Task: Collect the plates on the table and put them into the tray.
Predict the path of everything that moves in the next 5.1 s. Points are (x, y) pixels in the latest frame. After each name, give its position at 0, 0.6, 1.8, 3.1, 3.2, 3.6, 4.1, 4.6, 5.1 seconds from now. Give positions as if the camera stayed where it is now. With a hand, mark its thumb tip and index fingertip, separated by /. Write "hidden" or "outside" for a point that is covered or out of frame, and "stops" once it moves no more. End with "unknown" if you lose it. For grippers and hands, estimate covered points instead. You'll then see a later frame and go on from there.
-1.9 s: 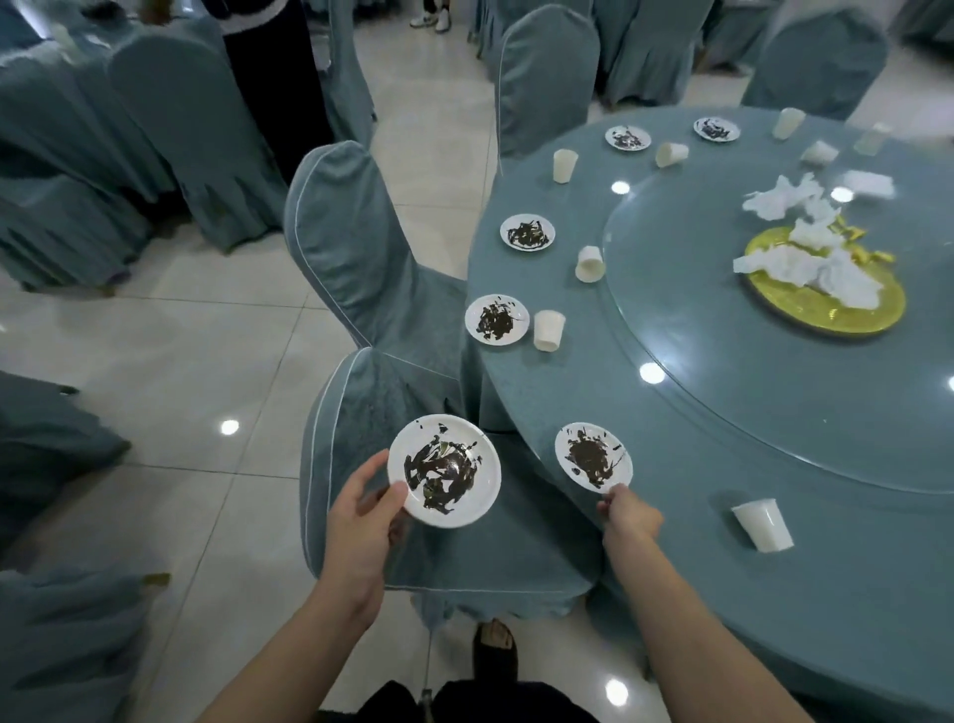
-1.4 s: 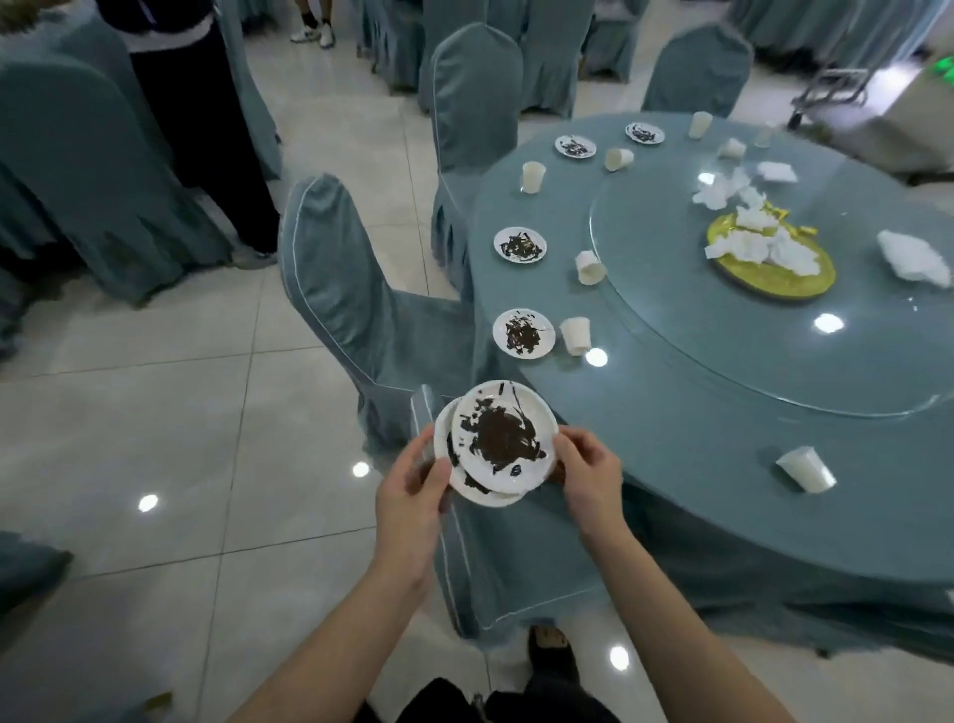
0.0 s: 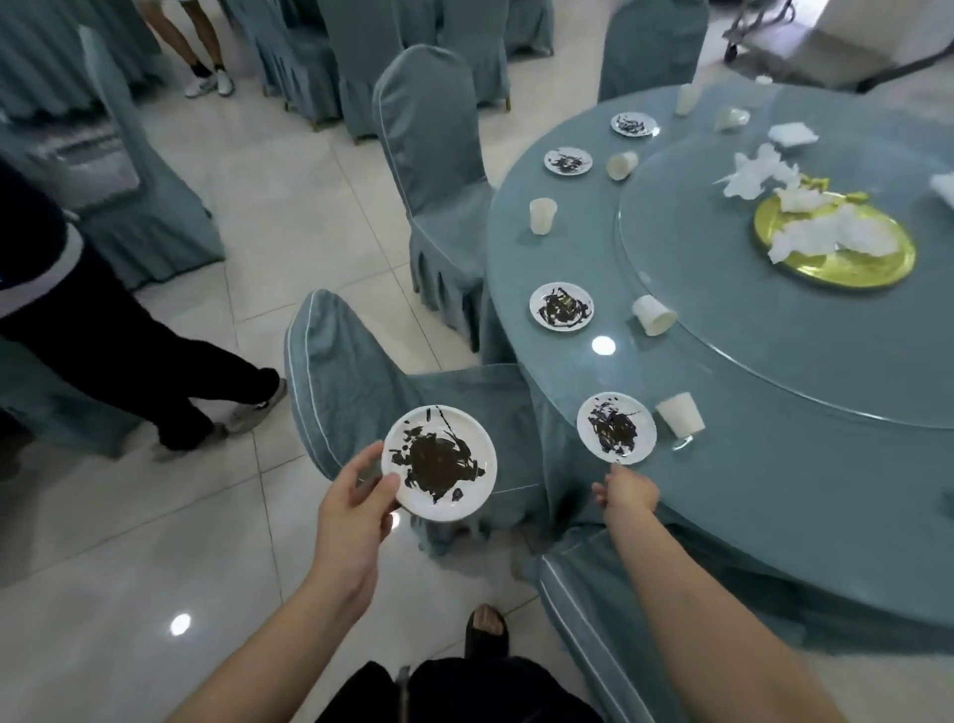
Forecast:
white plate with brown sauce patch: (438, 462) (416, 374) hidden hidden hidden hidden hidden hidden hidden
white plate with dark sauce blotches: (616, 428) (530, 356) (257, 255) (386, 149) (381, 136) (353, 94) hidden hidden hidden
white plate with dark sauce swirls: (562, 306) (562, 306) (562, 306) (494, 233) (466, 200) (393, 137) (380, 94) (432, 67) (468, 57)
left hand: (397, 478)/(389, 447) (384, 377)/(382, 352) (217, 240)/(224, 223) (364, 127)/(376, 120) (360, 115)/(372, 107) (335, 74)/(350, 66) (339, 49)/(350, 44) (408, 36)/(417, 28) (450, 28)/(459, 21)
right hand: (614, 468)/(612, 472) (537, 388)/(536, 388) (360, 269)/(357, 267) (459, 230)/(459, 234) (434, 192)/(432, 195) (375, 113)/(372, 115) (374, 72)/(379, 71) (489, 125)/(490, 125) (547, 161)/(545, 161)

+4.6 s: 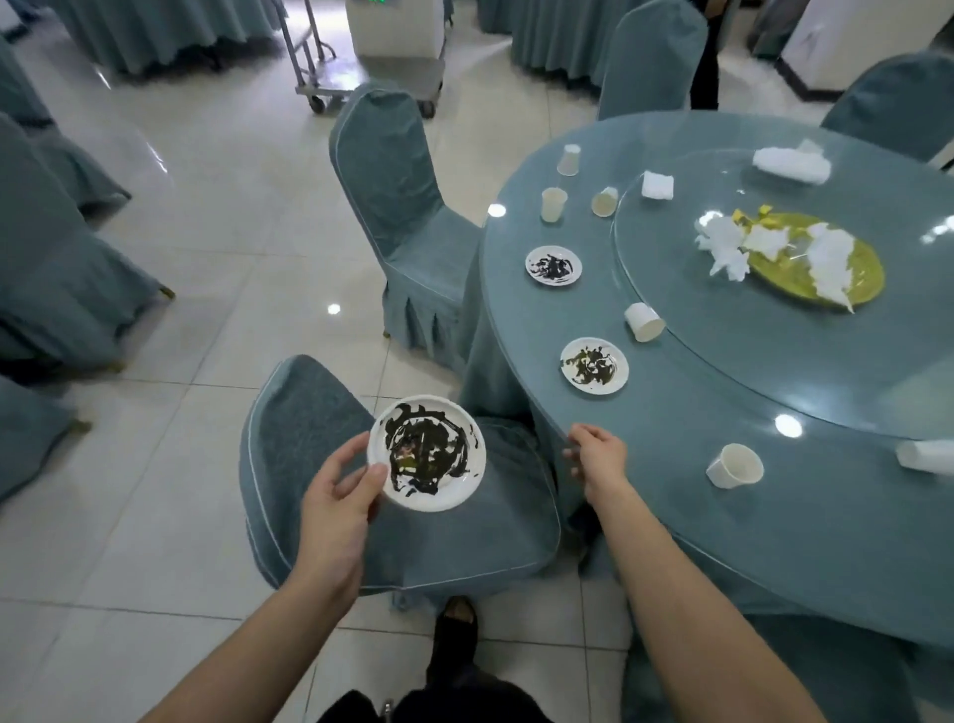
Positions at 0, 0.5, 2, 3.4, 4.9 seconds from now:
white plate with dark sauce swirls: (426, 452) (415, 369) hidden hidden hidden
white plate with green and dark sauce: (593, 365) (593, 361) (224, 231) (430, 128) hidden
white plate with black sauce streaks: (553, 265) (553, 265) (553, 265) (550, 264) (370, 66)
left hand: (388, 467)/(378, 435) (384, 367)/(379, 343) (161, 210)/(169, 196) (410, 103)/(419, 94) (324, 11)/(333, 5)
right hand: (569, 433)/(571, 432) (592, 386)/(589, 388) (248, 224)/(251, 223) (509, 254)/(511, 255) (367, 45)/(368, 46)

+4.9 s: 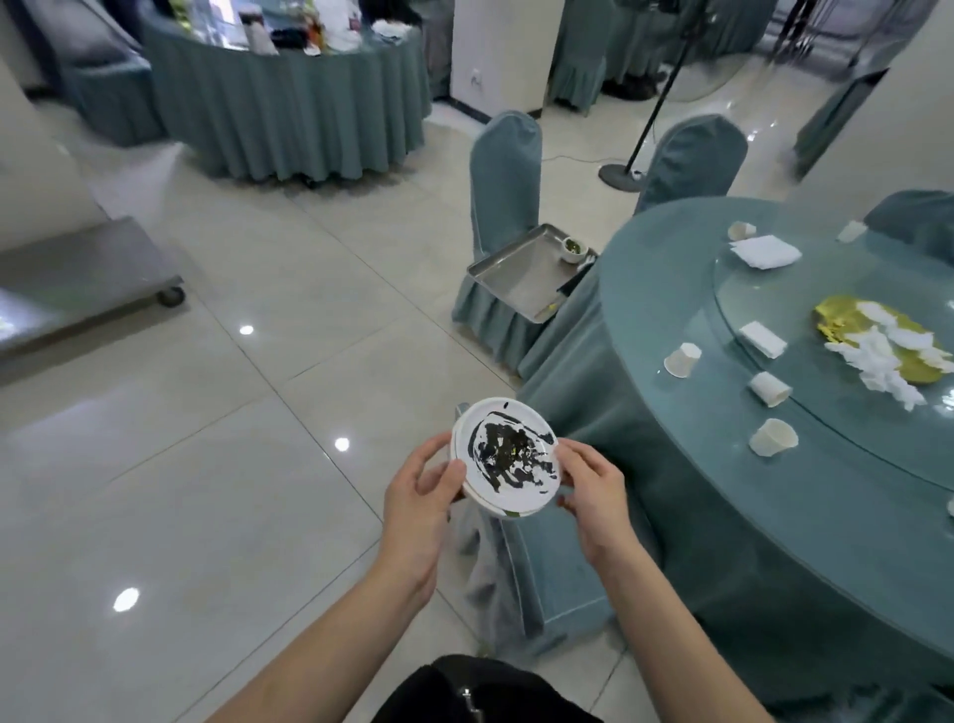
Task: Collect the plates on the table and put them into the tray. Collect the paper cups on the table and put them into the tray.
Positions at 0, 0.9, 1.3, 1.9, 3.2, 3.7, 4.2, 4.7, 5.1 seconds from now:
white plate with black sauce streaks: (507, 455) (402, 256) (452, 219) (515, 185) (541, 248) stops
left hand: (465, 462)/(460, 434) (375, 251)/(372, 238) (432, 214)/(434, 204) (499, 176)/(502, 170) (531, 242)/(530, 242) (536, 234)/(531, 233) (556, 203)/(559, 205) (613, 178)/(624, 182) (657, 211)/(672, 217)
right hand: (555, 450)/(546, 446) (442, 260)/(436, 257) (497, 238)/(492, 236) (545, 208)/(542, 209) (566, 235)/(563, 233) (566, 232)/(564, 231) (573, 207)/(573, 208) (621, 201)/(626, 202) (672, 247)/(678, 251)

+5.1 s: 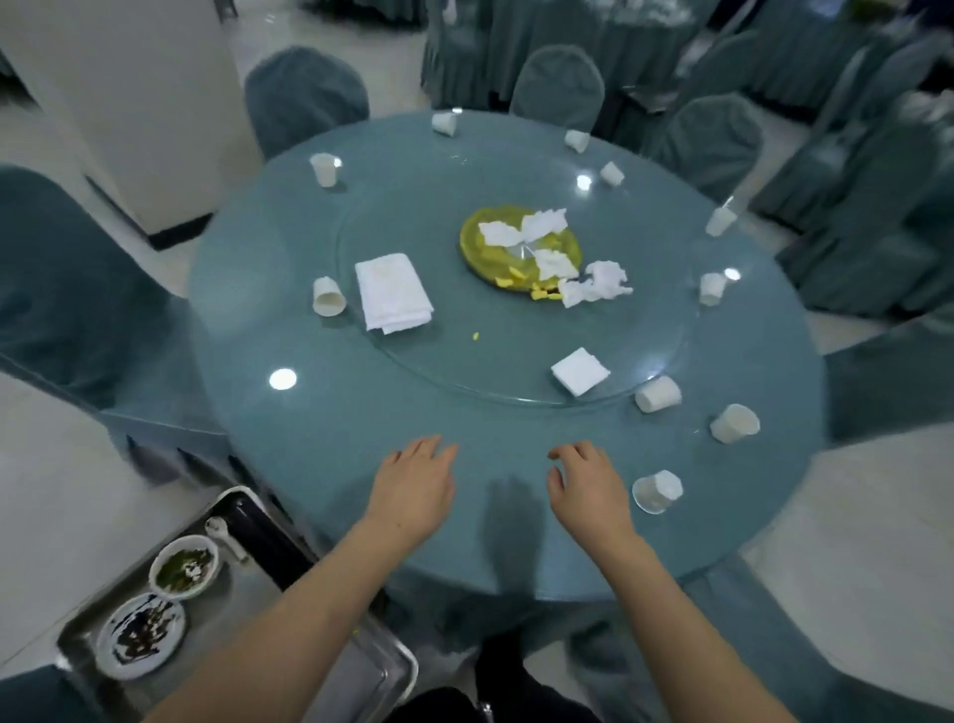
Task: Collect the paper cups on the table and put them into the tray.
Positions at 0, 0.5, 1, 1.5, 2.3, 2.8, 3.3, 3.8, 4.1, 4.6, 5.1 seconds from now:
white paper cup: (657, 490) (654, 492) (666, 417) (627, 402) (600, 388) (636, 378) (658, 393) (646, 394) (630, 385) (558, 410) (412, 638)
white paper cup: (657, 394) (657, 394) (657, 394) (657, 394) (658, 389) (665, 373) (668, 394) (657, 396) (642, 384) (569, 403) hidden
white paper cup: (733, 423) (733, 423) (733, 423) (733, 423) (733, 423) (733, 423) (733, 423) (727, 416) (693, 428) (602, 387) (439, 579)
left hand: (446, 470)/(452, 440) (566, 471)/(568, 449) (642, 416)/(642, 423) (642, 403)/(625, 390) (630, 380)/(600, 360) (671, 385)/(648, 357) (687, 402)/(674, 372) (673, 406)/(658, 378) (661, 393)/(640, 366) (586, 422)/(570, 390) (460, 669)/(410, 617)
right hand: (559, 472)/(555, 461) (658, 493)/(664, 470) (672, 435)/(692, 408) (646, 430)/(657, 397) (682, 387)/(682, 390) (698, 374)/(694, 375) (700, 405)/(688, 374) (724, 419)/(740, 398) (705, 424)/(709, 407) (635, 386)/(628, 358) (478, 613)/(451, 552)

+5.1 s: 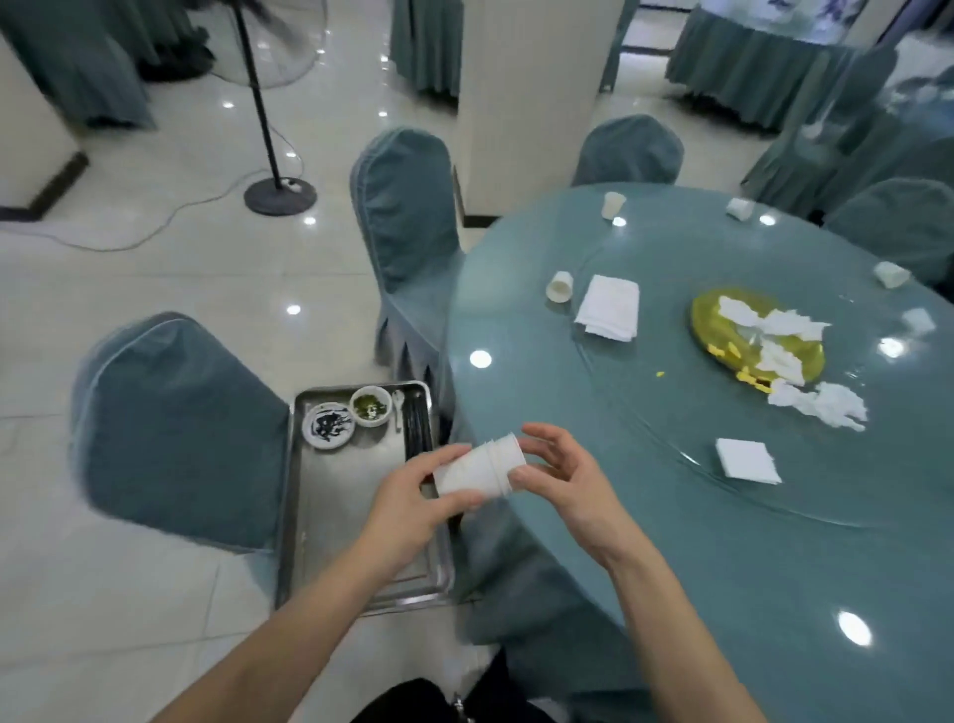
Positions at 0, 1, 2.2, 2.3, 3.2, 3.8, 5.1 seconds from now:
white paper cup: (465, 476) outside (55, 132) (91, 130) (333, 107) (428, 129) (431, 113)
white paper cup: (502, 461) outside hidden hidden hidden hidden hidden
white paper cup: (559, 286) (559, 286) (559, 286) (559, 286) (559, 286) (559, 286) (449, 168)
left hand: (484, 500)/(473, 453) outside (48, 138)/(61, 125) (83, 138)/(96, 123) (328, 111)/(339, 102) (421, 133)/(434, 126) (425, 115)/(439, 112)
right hand: (516, 483)/(523, 440) outside (137, 181)/(147, 178) (166, 186)/(175, 183) (364, 166)/(376, 171) (473, 214)/(481, 222) (440, 150)/(450, 150)

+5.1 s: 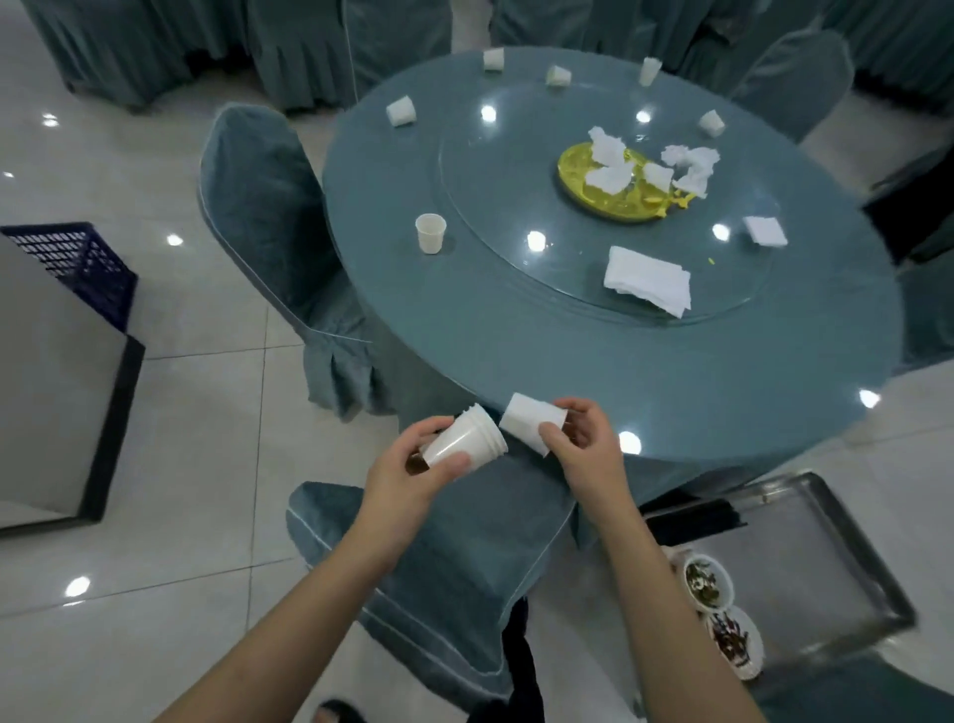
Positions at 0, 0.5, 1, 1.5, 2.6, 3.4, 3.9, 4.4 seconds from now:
white paper cup: (459, 443) (60, 549) outside outside (203, 73) (202, 16) outside outside
white paper cup: (532, 422) (144, 508) outside outside hidden hidden hidden hidden
white paper cup: (431, 233) (431, 233) (431, 233) (431, 233) (422, 226) (309, 99) (218, 5) outside
left hand: (466, 457)/(458, 423) (77, 566)/(69, 504) outside outside (203, 80)/(216, 64) (198, 21)/(214, 11) outside outside
right hand: (544, 428)/(556, 405) (149, 520)/(168, 446) outside outside (389, 207)/(413, 206) (272, 60)/(308, 59) outside outside

